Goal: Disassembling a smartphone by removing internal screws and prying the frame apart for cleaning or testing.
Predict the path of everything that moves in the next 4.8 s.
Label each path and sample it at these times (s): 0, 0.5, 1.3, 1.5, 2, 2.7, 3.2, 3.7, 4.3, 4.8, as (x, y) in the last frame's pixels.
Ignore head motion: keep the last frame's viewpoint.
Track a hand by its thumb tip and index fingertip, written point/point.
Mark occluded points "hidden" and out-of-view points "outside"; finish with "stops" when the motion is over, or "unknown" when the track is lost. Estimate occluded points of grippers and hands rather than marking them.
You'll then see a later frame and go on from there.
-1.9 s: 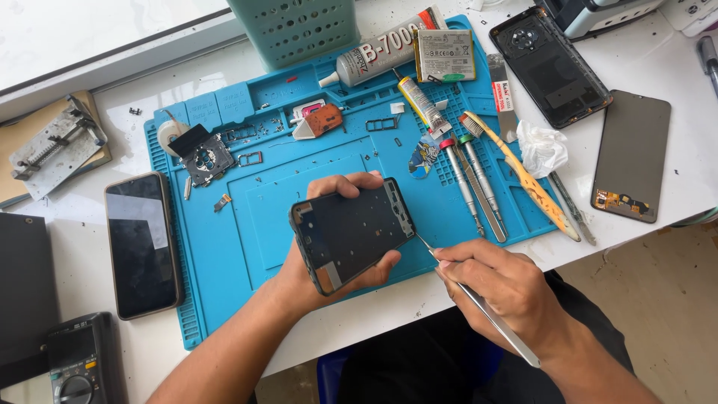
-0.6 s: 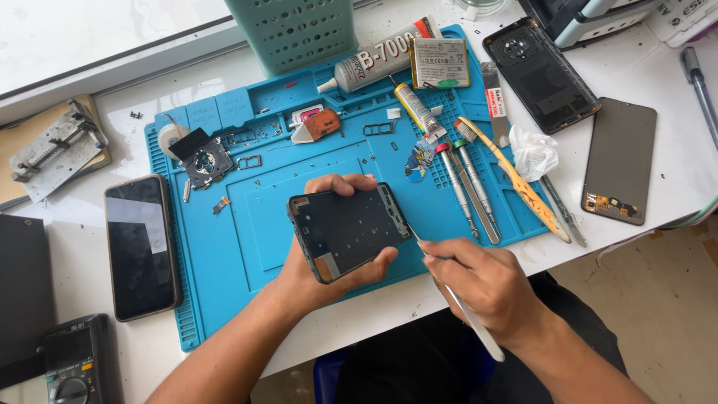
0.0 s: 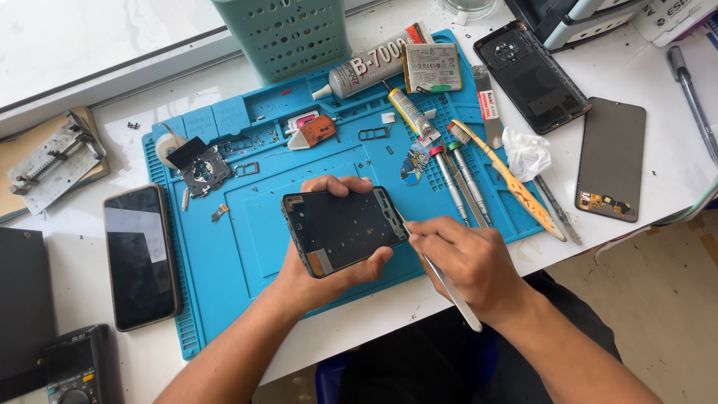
black smartphone frame: (343, 230) (340, 231) (338, 228) (336, 226) (339, 239) (335, 224) (356, 241) (343, 249) (346, 249) (346, 258)
silver metal tweezers: (441, 275) (455, 290) (441, 273) (429, 246) (463, 303) (432, 241) (477, 323) (472, 319) (475, 326) (483, 333)
left hand: (383, 252)/(347, 196) (376, 252)/(345, 195) (374, 249)/(342, 194) (371, 248)/(339, 194) (375, 261)/(346, 202) (370, 248)/(340, 192) (379, 268)/(378, 213) (313, 210)/(296, 160) (317, 211)/(321, 196) (315, 231)/(322, 216)
right hand: (415, 241)/(419, 247) (422, 261)/(425, 260) (415, 244)/(412, 240) (405, 221)/(406, 223) (426, 279)/(428, 271) (402, 220)/(405, 216) (434, 299)/(437, 299) (429, 296)/(435, 299) (431, 296)/(432, 298) (438, 306)/(443, 309)

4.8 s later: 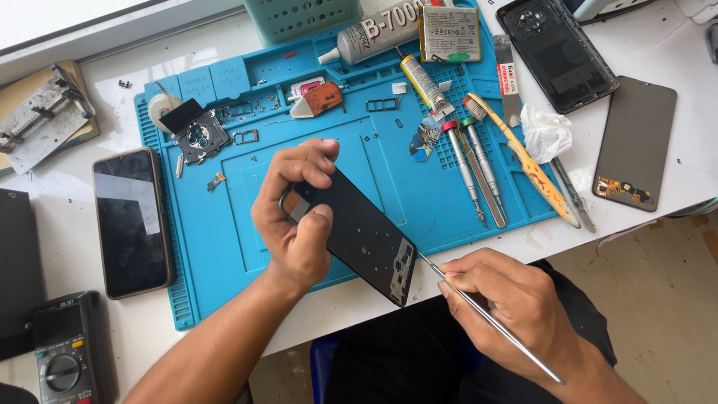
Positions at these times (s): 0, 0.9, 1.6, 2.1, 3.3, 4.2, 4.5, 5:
black smartphone frame: (352, 233) (352, 224) stops
silver metal tweezers: (491, 319) (481, 326) (473, 298) (494, 313) (476, 319) (481, 300) (446, 259) (493, 313)
left hand: (319, 202)/(328, 186) (317, 185)/(328, 157) (315, 170)/(322, 136) (313, 175)/(319, 136) stops
right hand: (445, 288)/(450, 292) (440, 286)/(445, 286) (435, 270)/(439, 269) (450, 290)/(456, 287) (432, 279)/(437, 283) (438, 277)/(440, 272) (407, 239)/(411, 240) (448, 291)/(453, 287)

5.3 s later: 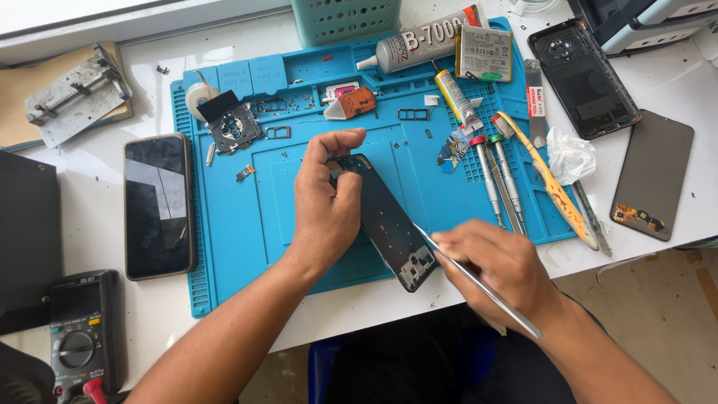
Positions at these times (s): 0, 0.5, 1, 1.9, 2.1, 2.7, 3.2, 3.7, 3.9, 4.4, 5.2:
silver metal tweezers: (477, 282) (497, 307) (447, 243) (449, 253) (424, 220) (494, 310) (417, 205) (488, 298) (505, 322) (487, 307) (417, 192)
right hand: (439, 258)/(440, 256) (452, 269)/(459, 284) (411, 215)/(417, 225) (413, 224)/(423, 237) (391, 195)/(401, 207) (453, 275)/(461, 289) (382, 183)/(395, 192) (448, 275)/(448, 269) (462, 293)/(466, 287) (447, 279)/(449, 271) (379, 171)/(391, 184)

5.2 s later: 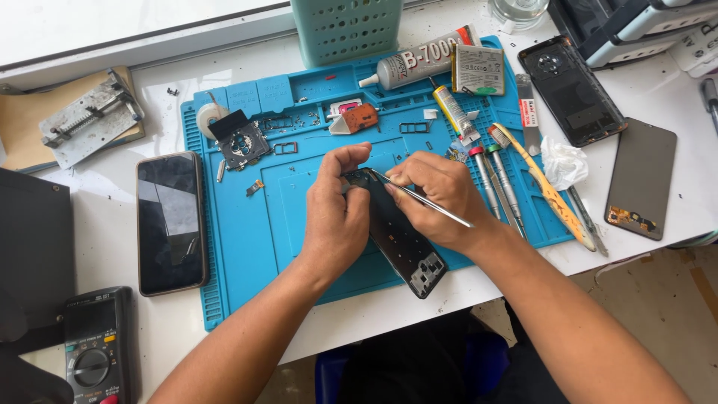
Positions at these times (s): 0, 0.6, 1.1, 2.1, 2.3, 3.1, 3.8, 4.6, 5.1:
silver metal tweezers: (423, 200) (423, 189) (418, 186) (473, 177) (542, 165) (453, 204) (434, 211) (444, 190) (598, 229)
right hand: (386, 181)/(398, 193) (385, 173)/(395, 184) (384, 172)/(390, 182) (425, 169)/(433, 170) (495, 147)/(505, 150) (409, 192)/(416, 195) (398, 194)/(404, 200) (397, 176)/(404, 178) (535, 226)/(494, 213)

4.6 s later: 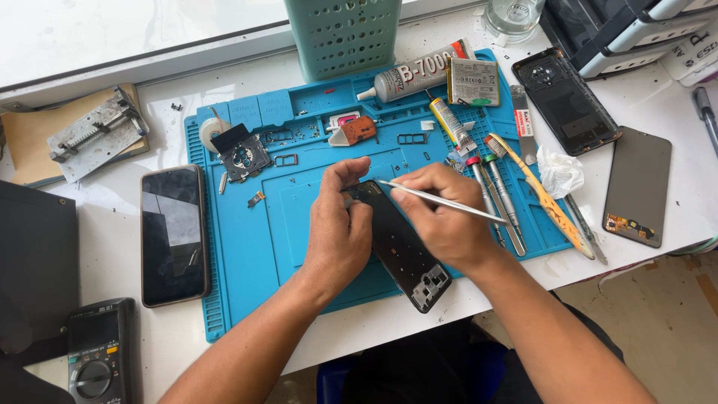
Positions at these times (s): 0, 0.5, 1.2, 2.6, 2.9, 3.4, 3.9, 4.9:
black smartphone frame: (399, 246) (397, 250) (402, 256) (400, 290) (395, 223) (371, 219) (369, 212) (366, 212)
silver metal tweezers: (442, 201) (593, 239) (632, 239) (495, 207) (507, 211) (562, 208) (518, 247) (492, 246)
left hand: (352, 206)/(363, 161) (358, 206)/(367, 167) (358, 211)/(365, 168) (375, 216)/(397, 187) (438, 264)/(395, 166) (414, 245)/(391, 182) (397, 233)/(388, 181) (390, 230)/(384, 179)
right hand: (395, 188)/(403, 190) (531, 236)/(491, 223) (552, 225)/(532, 214) (445, 223)/(439, 223) (468, 205)/(470, 206) (555, 189)/(502, 203) (463, 235)/(466, 220) (442, 235)/(446, 226)

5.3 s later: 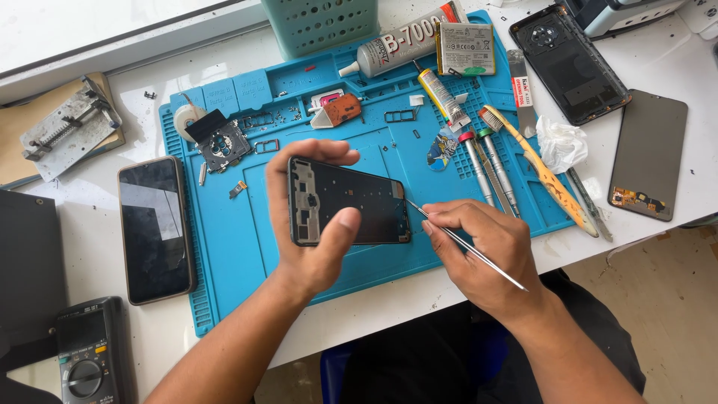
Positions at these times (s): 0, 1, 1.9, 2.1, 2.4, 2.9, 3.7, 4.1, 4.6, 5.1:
black smartphone frame: (349, 204) (347, 212) (336, 208) (343, 219) (357, 236) (355, 228) stops
silver metal tweezers: (467, 245) (452, 241) (453, 246) (477, 267) (491, 280) (493, 308) (478, 300) (463, 277) (486, 293) (429, 244)
left hand: (347, 211)/(317, 149) (335, 216)/(314, 165) (303, 198)/(294, 149) (299, 191)/(306, 152) (318, 197)/(331, 163) (318, 181)/(324, 143) (307, 173)/(324, 148) (316, 184)/(326, 148) (315, 181)/(328, 155) (314, 181)/(328, 154)
right hand: (424, 228)/(429, 222) (419, 217)/(419, 224) (418, 220)/(417, 229) (431, 251)/(434, 255) (439, 269)/(444, 271) (440, 288)/(443, 283) (437, 277)/(439, 274) (420, 251)/(424, 264) (433, 275)/(439, 269) (389, 229)/(393, 227)

